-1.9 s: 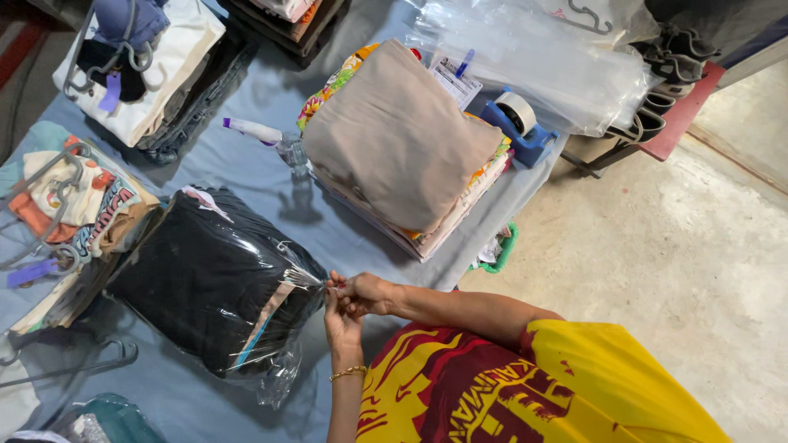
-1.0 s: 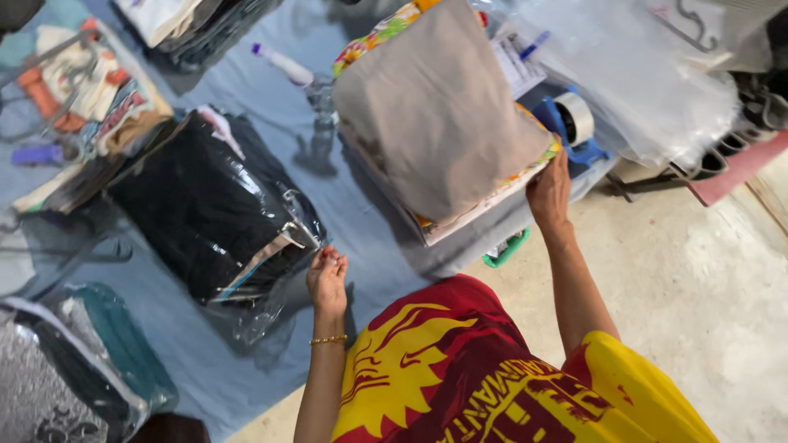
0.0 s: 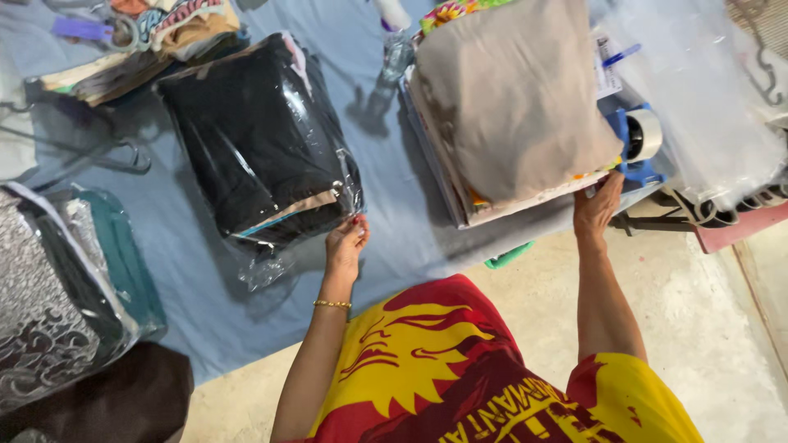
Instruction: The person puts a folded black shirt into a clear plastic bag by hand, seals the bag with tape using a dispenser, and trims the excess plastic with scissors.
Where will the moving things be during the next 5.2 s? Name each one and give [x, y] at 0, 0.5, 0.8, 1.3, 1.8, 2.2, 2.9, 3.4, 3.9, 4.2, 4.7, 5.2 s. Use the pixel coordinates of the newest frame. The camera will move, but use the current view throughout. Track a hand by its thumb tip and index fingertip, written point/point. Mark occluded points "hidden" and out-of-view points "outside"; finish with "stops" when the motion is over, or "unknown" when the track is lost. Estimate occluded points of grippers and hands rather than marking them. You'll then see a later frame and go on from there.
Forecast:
black folded clothes in clear plastic bag: [259, 145] [255, 142] [258, 139] [268, 134] [261, 140] [270, 140] [255, 140] [248, 150] [244, 157] [240, 160] [241, 160] [247, 158]
pink tape dispenser: hidden [593, 208] [609, 238] [378, 153] stops
left hand: [363, 222]/[362, 216] [351, 225]/[350, 221] [355, 221]/[358, 217] [369, 215]/[372, 212] [381, 193]/[382, 189] [386, 187]/[390, 183] [369, 191]/[374, 187] [335, 223]/[342, 222] [336, 230]/[330, 223] [334, 231]/[315, 237] [331, 234]/[324, 228] [337, 236]/[341, 229]
right hand: [580, 179]/[608, 170] [584, 218]/[611, 207] [582, 262]/[615, 265] [374, 178]/[394, 167] [393, 164]/[398, 147] [396, 163]/[406, 146] [389, 192]/[399, 178] [392, 177]/[388, 163] [319, 231]/[316, 216] [328, 225]/[328, 212] [328, 223]/[332, 206] [342, 229]/[341, 230]

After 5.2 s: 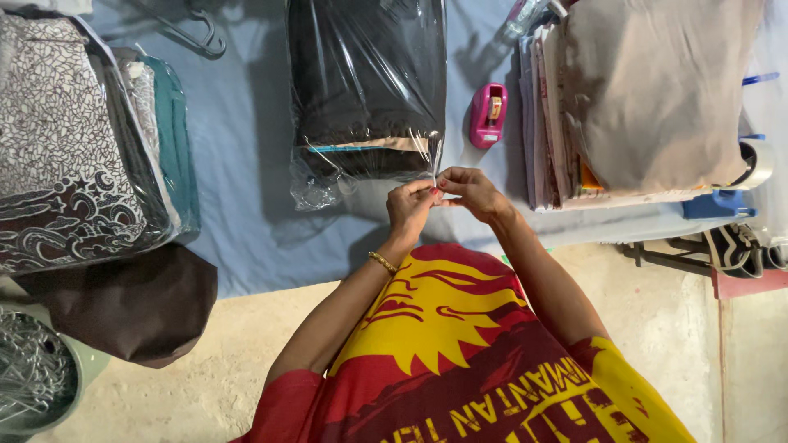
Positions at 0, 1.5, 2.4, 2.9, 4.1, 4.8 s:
left hand: [435, 191]/[439, 185] [426, 201]/[430, 198] [424, 198]/[429, 197] [421, 187]/[426, 189] [435, 191]/[448, 193] [434, 188]/[443, 192]
right hand: [441, 185]/[437, 186] [423, 185]/[442, 171] [429, 184]/[423, 187] [430, 190]/[431, 197] [452, 197]/[444, 200] [449, 208]/[451, 207]

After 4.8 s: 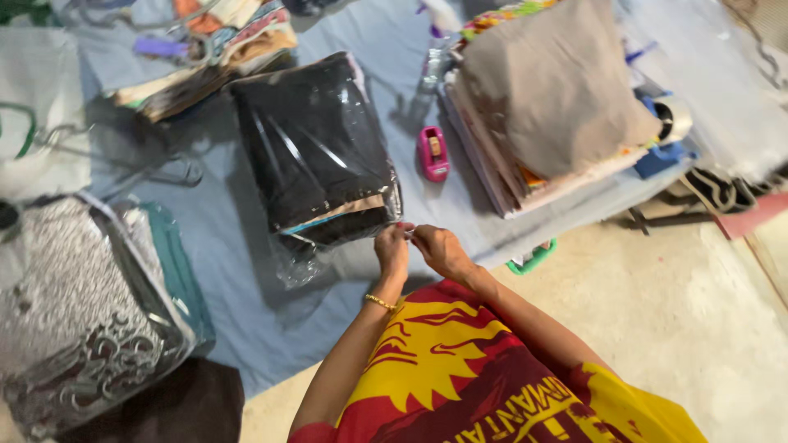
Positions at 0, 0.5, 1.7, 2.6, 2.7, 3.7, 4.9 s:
black folded clothes in clear plastic bag: [315, 154] [319, 134] [319, 134] [319, 134] [319, 134] [319, 134] [324, 150]
black-handled scissors: hidden hidden [627, 69] [627, 69] [627, 69] [607, 67] [470, 218]
white note pad with blue pen: [634, 62] [634, 62] [634, 62] [643, 36] [688, 33] [667, 5] [667, 5]
left hand: [401, 225]/[411, 226] [482, 212]/[469, 209] [559, 202]/[599, 171] [555, 197]/[602, 167] [554, 197]/[601, 168] [587, 146]/[569, 105] [408, 213]/[417, 213]
right hand: [413, 239]/[415, 237] [672, 134]/[676, 124] [654, 98]/[678, 48] [668, 41]/[686, 21] [706, 31]/[721, 12] [648, 61]/[643, 64] [478, 235]/[466, 217]

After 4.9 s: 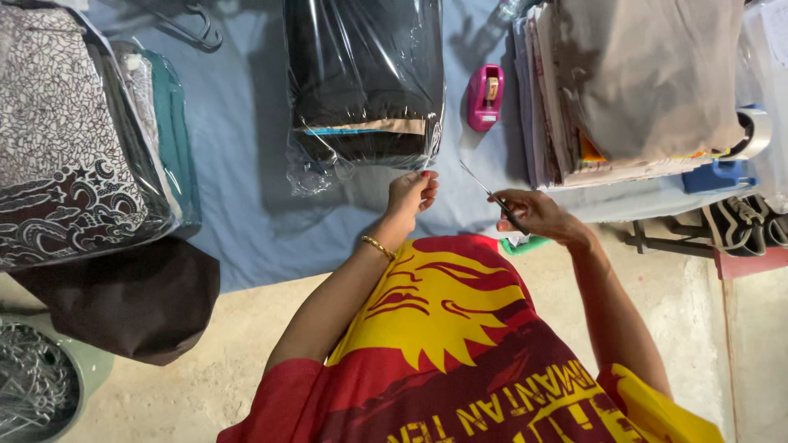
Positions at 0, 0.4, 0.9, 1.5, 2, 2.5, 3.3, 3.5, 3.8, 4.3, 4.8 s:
black folded clothes in clear plastic bag: [366, 71] [368, 66] [358, 63] [358, 58] [358, 58] [363, 57] [365, 53] [369, 60] [373, 54] [383, 57] [376, 75]
black-handled scissors: [495, 199] [480, 173] [449, 163] [468, 183] [501, 194] [496, 184] [508, 188] stops
left hand: [428, 173]/[436, 177] [433, 174]/[442, 180] [432, 175]/[441, 181] [435, 196]/[442, 201] [501, 164]/[493, 169] [308, 124]/[279, 117] [369, 162]/[372, 162] [369, 170]/[393, 177] [383, 170]/[395, 169] [386, 174]/[392, 182] [376, 217]/[376, 218]
right hand: [498, 220]/[489, 198] [490, 190]/[485, 185] [458, 183]/[459, 176] [490, 213]/[471, 177] [495, 206]/[510, 203] [503, 202]/[506, 205] [437, 156]/[438, 160] [421, 161]/[421, 163] [440, 152]/[417, 157] [428, 172]/[416, 169] [413, 169]/[410, 172]

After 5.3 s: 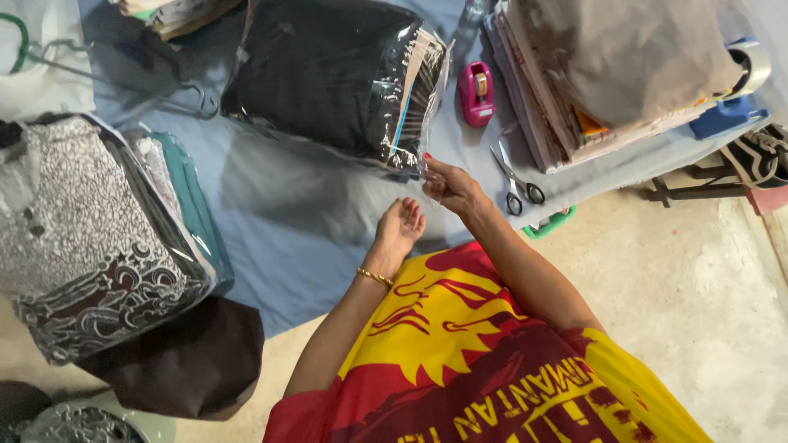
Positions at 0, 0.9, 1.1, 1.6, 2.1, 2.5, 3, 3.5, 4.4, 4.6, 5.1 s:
black folded clothes in clear plastic bag: [339, 84] [339, 82] [338, 81] [340, 81] [339, 85] [344, 87] [345, 87] [340, 83] [346, 76] [350, 71] [347, 77]
left hand: [400, 196]/[407, 200] [411, 191]/[419, 199] [409, 193]/[415, 203] [406, 179]/[412, 184] [420, 197]/[421, 202] [415, 197]/[421, 203] [401, 181]/[419, 190] [419, 198]/[427, 200] [420, 184]/[428, 179] [427, 175]/[437, 171] [423, 169]/[436, 165]
right hand: [428, 160]/[425, 164] [420, 189]/[419, 182] [428, 174]/[421, 178] [423, 179]/[423, 180] [399, 189]/[416, 181] [429, 179]/[427, 172] [432, 175]/[422, 166] [420, 175]/[413, 198] [420, 201]/[420, 210] [419, 222]/[400, 195] [435, 188]/[433, 176]

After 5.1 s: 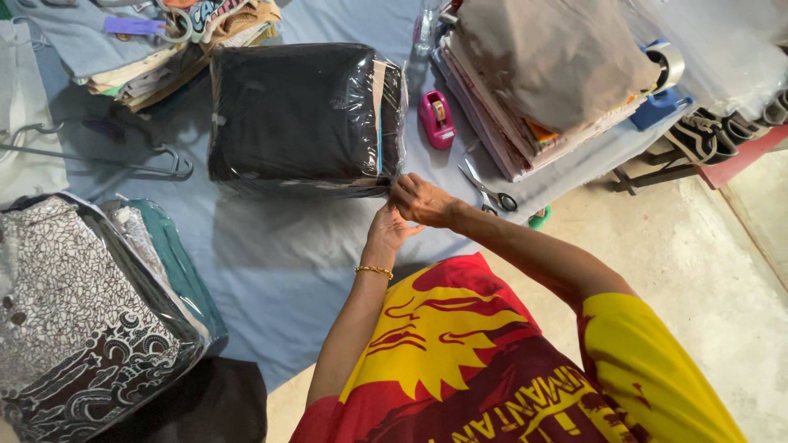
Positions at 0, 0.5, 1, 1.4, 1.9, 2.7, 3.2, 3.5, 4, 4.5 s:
left hand: [393, 191]/[405, 186] [395, 192]/[409, 184] [395, 198]/[400, 195] [392, 193]/[390, 192] [389, 190]/[388, 193] [392, 192]/[394, 193] [393, 194]/[396, 194] [391, 190]/[394, 195] [395, 198]/[399, 191] [386, 187]/[390, 191]
right hand: [407, 206]/[404, 196] [408, 186]/[406, 192] [400, 204]/[399, 183] [412, 207]/[399, 193] [403, 199]/[397, 191] [413, 196]/[400, 188] [413, 198]/[408, 206] [420, 196]/[395, 181] [406, 201]/[409, 206] [407, 200]/[389, 179]

